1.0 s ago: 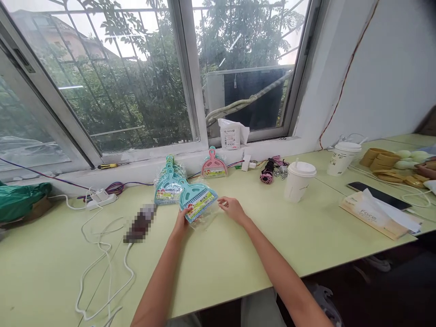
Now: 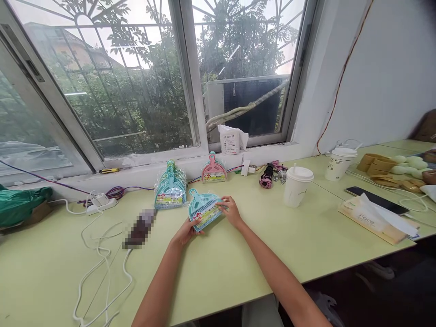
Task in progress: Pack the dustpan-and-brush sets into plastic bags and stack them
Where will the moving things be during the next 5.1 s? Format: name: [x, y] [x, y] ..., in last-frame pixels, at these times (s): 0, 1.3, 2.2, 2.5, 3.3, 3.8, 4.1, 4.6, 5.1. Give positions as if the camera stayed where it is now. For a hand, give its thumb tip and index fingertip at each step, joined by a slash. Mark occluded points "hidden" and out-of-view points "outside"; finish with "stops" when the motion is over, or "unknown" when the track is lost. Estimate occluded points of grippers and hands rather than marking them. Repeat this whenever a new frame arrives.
bagged teal dustpan-and-brush set: [204, 210] [208, 201] [213, 170] stops
teal dustpan: [170, 193] [170, 193] [170, 193] [170, 193] [172, 194] [181, 195] [201, 199] stops
teal brush with blue bristles: [170, 193] [170, 193] [170, 193] [170, 193] [172, 194] [181, 195] [201, 199] stops
colorful paper label: [170, 200] [170, 200] [170, 200] [170, 200] [172, 203] [180, 201] [204, 204] [205, 207] [207, 206]
clear plastic bag: [170, 194] [170, 194] [170, 194] [170, 194] [173, 196] [181, 196] [202, 201] [203, 204] [205, 205]
left hand: [202, 220]/[201, 215] [199, 213]/[188, 204] [207, 179]/[200, 175] [206, 186]/[196, 183] [164, 202]/[155, 199] [173, 193]/[171, 190] [193, 208]/[193, 205] [201, 215]/[194, 205] [199, 214]/[195, 204]
right hand: [220, 206]/[216, 203] [222, 206]/[225, 201] [223, 175]/[228, 168] [225, 179]/[233, 172] [218, 214]/[215, 211] [219, 211]/[215, 208] [219, 208]/[215, 204] [212, 208]/[213, 210] [214, 208]/[218, 200]

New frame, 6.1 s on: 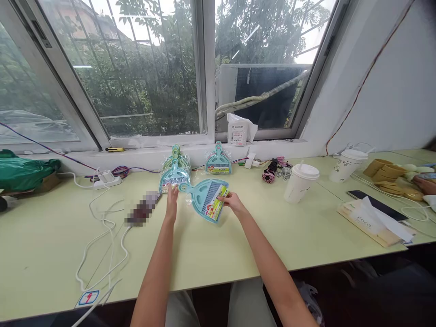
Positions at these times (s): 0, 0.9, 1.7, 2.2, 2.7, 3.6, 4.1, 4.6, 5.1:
teal dustpan: [208, 198] [219, 192] [202, 199] [211, 205] [202, 202] [212, 208] [224, 204] [224, 207] [211, 200]
teal brush with blue bristles: [208, 197] [219, 192] [203, 201] [211, 208] [233, 193] [234, 210] [224, 206] [224, 208] [212, 201]
colorful paper label: [217, 203] [225, 197] [228, 190] [277, 199] stops
clear plastic bag: [180, 188] [141, 203] stops
left hand: [179, 188]/[176, 182] [136, 204]/[96, 226] [190, 192]/[193, 192] [201, 197]/[204, 194] [191, 196]/[194, 197] [197, 206]/[197, 211] [202, 208]/[209, 206] [202, 206]/[209, 205] [206, 200]/[201, 196]
right hand: [217, 199]/[218, 196] [225, 195]/[228, 194] [232, 188]/[226, 195] [220, 194]/[218, 194] [230, 185]/[229, 190] [227, 200]/[228, 199] [215, 205]/[215, 204] [216, 206]/[216, 205] [241, 189]/[240, 186]

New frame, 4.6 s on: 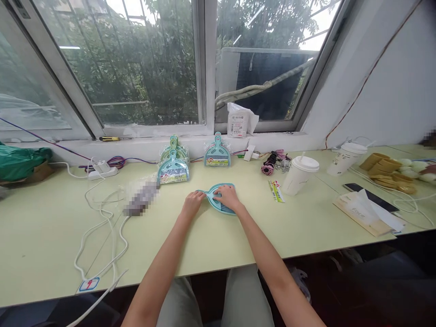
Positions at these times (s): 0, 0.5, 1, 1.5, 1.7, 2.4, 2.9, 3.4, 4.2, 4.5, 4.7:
teal dustpan: [222, 198] [210, 191] [197, 188] [195, 190] [195, 188] [195, 188] [202, 189] [204, 187] [210, 186] [213, 185] [219, 181]
teal brush with blue bristles: [222, 199] [211, 192] [199, 189] [196, 191] [196, 189] [196, 189] [202, 191] [204, 187] [210, 186] [213, 185] [219, 181]
colorful paper label: [276, 191] [276, 191] [223, 187] [229, 188] [226, 194] [224, 187] [213, 185] [209, 187] [216, 188] [218, 185] [223, 182]
clear plastic bag: [139, 193] [139, 193] [139, 193] [139, 193] [139, 193] [139, 193] [139, 193] [139, 193] [141, 194] [168, 176] [183, 177]
left hand: [201, 197]/[207, 196] [204, 191]/[200, 187] [190, 187]/[186, 186] [188, 187]/[184, 186] [188, 187]/[184, 186] [188, 187]/[184, 186] [200, 187]/[195, 188] [202, 191]/[194, 187] [160, 193]/[157, 187] [171, 186]/[174, 180] [192, 190]/[194, 186]
right hand: [214, 197]/[214, 196] [240, 181]/[239, 178] [225, 190]/[223, 190] [225, 189]/[223, 188] [218, 194]/[212, 194] [224, 192]/[221, 187] [213, 188]/[211, 181] [212, 189]/[222, 178] [217, 188]/[221, 185] [219, 186]/[224, 184] [224, 184]/[228, 182]

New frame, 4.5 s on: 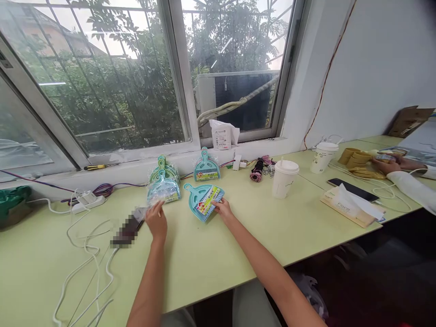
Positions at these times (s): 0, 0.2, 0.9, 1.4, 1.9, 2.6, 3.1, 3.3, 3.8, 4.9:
teal dustpan: [204, 201] [210, 196] [212, 197] [210, 198] [206, 211] [197, 208] [196, 203] [199, 200] [198, 200] [188, 201]
teal brush with blue bristles: [204, 201] [210, 196] [212, 197] [210, 198] [206, 211] [197, 208] [196, 203] [199, 200] [198, 200] [188, 201]
colorful paper label: [208, 201] [213, 196] [215, 195] [215, 197] [211, 207] [201, 206] [201, 204] [204, 202] [203, 202] [191, 206]
clear plastic bag: [158, 198] [173, 198] [173, 215] [181, 213] [175, 208] [181, 200] [191, 197] [196, 196] [197, 198] [188, 203]
left hand: [162, 209]/[165, 202] [184, 209]/[185, 205] [165, 217]/[174, 213] [179, 217]/[187, 212] [175, 215]/[177, 211] [184, 208]/[187, 203] unknown
right hand: [211, 201]/[215, 198] [216, 199]/[220, 196] [219, 197]/[222, 194] [218, 198]/[220, 195] [215, 206]/[215, 201] [204, 207]/[206, 204] [204, 205]/[206, 202] [206, 203]/[209, 200] [205, 205]/[209, 200] [211, 208]/[206, 195]

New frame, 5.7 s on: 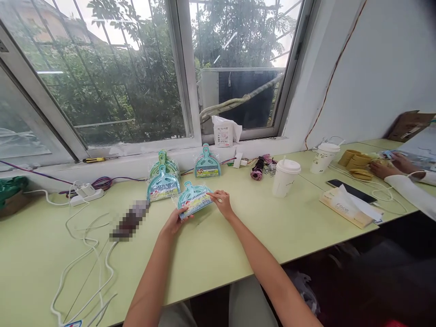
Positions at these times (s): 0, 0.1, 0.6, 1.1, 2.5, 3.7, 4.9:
teal dustpan: [194, 200] [197, 199] [205, 190] [207, 182] [207, 167] stops
teal brush with blue bristles: [194, 200] [197, 199] [205, 190] [207, 182] [207, 167] stops
colorful paper label: [196, 205] [200, 205] [207, 196] [208, 189] [208, 174] stops
clear plastic bag: [195, 202] [198, 201] [205, 192] [207, 183] [207, 167] stops
teal dustpan: [163, 186] [163, 186] [163, 186] [163, 186] [163, 186] [188, 201] [197, 206]
teal brush with blue bristles: [163, 187] [163, 187] [163, 187] [163, 187] [163, 187] [188, 201] [197, 206]
colorful paper label: [163, 194] [163, 194] [163, 194] [163, 194] [163, 194] [192, 208] [204, 211]
clear plastic bag: [163, 188] [163, 188] [163, 188] [163, 188] [163, 188] [185, 208] [170, 205]
left hand: [190, 208]/[189, 205] [192, 209]/[191, 204] [202, 211]/[194, 194] [196, 192]/[191, 185] [161, 216]/[167, 210] [181, 207]/[178, 202] [173, 204]/[178, 202]
right hand: [211, 196]/[207, 194] [213, 195]/[209, 193] [218, 196]/[221, 191] [220, 188]/[224, 185] [177, 191]/[181, 188] [203, 206]/[202, 214] [206, 207]/[208, 202]

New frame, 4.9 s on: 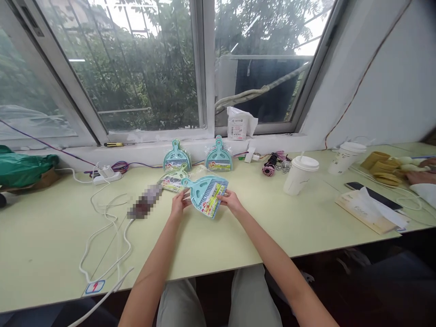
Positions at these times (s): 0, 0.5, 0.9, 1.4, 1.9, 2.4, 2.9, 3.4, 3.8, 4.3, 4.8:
teal dustpan: [208, 194] [220, 184] [207, 195] [211, 200] [210, 204] [204, 205] [230, 202] [227, 202] [226, 204] [211, 196] [202, 191]
teal brush with blue bristles: [208, 194] [220, 184] [207, 195] [212, 202] [231, 192] [244, 201] [228, 204] [227, 203] [228, 205] [212, 198] [203, 193]
colorful paper label: [214, 199] [223, 190] [214, 199] [267, 188] [267, 188] [267, 188] [267, 188] [267, 188] [267, 188] [267, 188] [235, 188]
clear plastic bag: [187, 187] [152, 195] stops
left hand: [185, 189]/[189, 189] [175, 187]/[178, 183] unknown
right hand: [216, 196]/[219, 191] [224, 190]/[227, 189] [216, 195]/[216, 200] [226, 188]/[224, 191] [233, 184]/[226, 187] [236, 195]/[238, 194] [223, 198]/[223, 196] [218, 205]/[216, 201] [218, 205]/[217, 203] [232, 181]/[232, 176] [229, 189]/[227, 188]

